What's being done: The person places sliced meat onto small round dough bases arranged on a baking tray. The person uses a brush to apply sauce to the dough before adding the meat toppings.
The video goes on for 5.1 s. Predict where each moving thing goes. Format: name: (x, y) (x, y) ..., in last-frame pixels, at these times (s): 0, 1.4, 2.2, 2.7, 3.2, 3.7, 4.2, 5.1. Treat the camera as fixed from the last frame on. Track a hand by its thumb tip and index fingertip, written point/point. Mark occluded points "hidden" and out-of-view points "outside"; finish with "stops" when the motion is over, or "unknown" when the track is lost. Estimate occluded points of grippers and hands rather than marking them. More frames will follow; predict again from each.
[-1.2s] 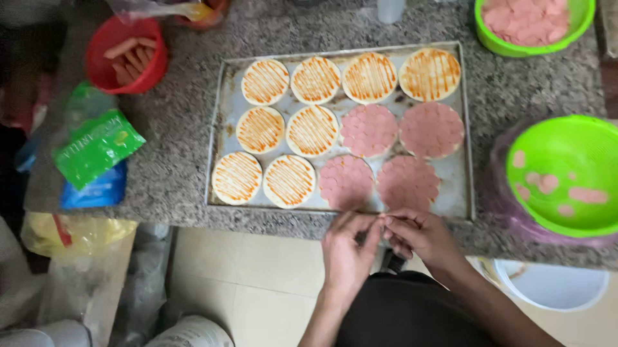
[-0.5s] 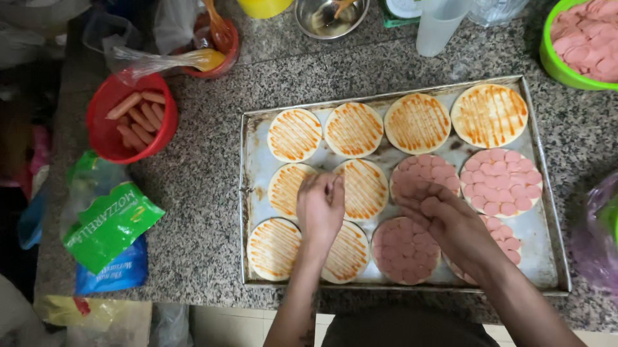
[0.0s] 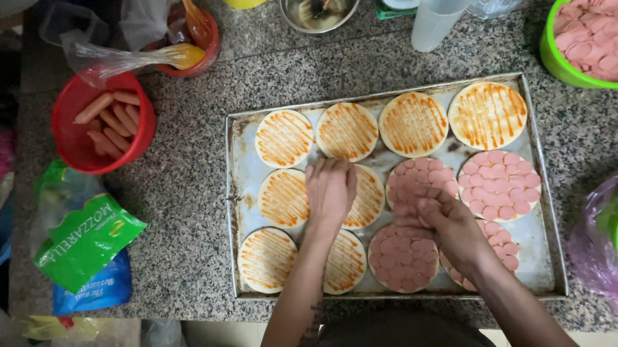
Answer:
handful of pink sausage slices: (426, 206) (402, 216) (394, 205) (390, 208) (393, 206) (389, 204) (387, 213) (391, 219)
pink sausage slice: hidden hidden hidden (380, 203) (370, 199) (360, 194) (350, 190) (350, 190)
left hand: (352, 168)/(350, 172) (383, 208)/(384, 209) (350, 177)/(346, 178) (382, 205)/(380, 204) (352, 194)/(350, 196) (349, 191)/(345, 197) (376, 211)/(369, 208) (356, 202)/(347, 210)
right hand: (421, 204)/(413, 191) (385, 200)/(384, 206) (390, 198)/(387, 196) (384, 197)/(380, 199) (389, 197)/(385, 199) (386, 202)/(382, 196) (378, 206)/(376, 199) (385, 217)/(379, 210)

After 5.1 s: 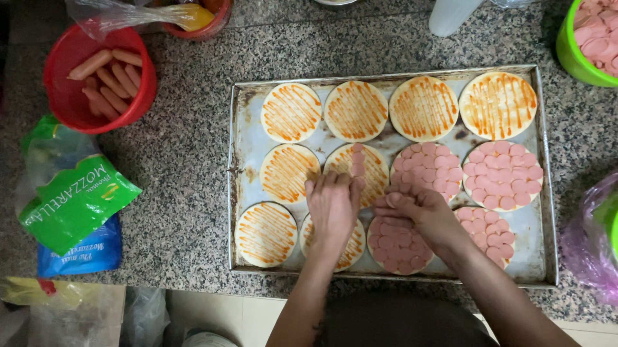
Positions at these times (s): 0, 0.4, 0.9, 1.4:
left hand: (361, 181)/(351, 188) (384, 197)/(381, 193) (385, 203)/(381, 197) (384, 198)/(380, 196)
right hand: (389, 198)/(383, 192) (388, 191)/(385, 196) (389, 187)/(393, 200) (391, 181)/(394, 195)

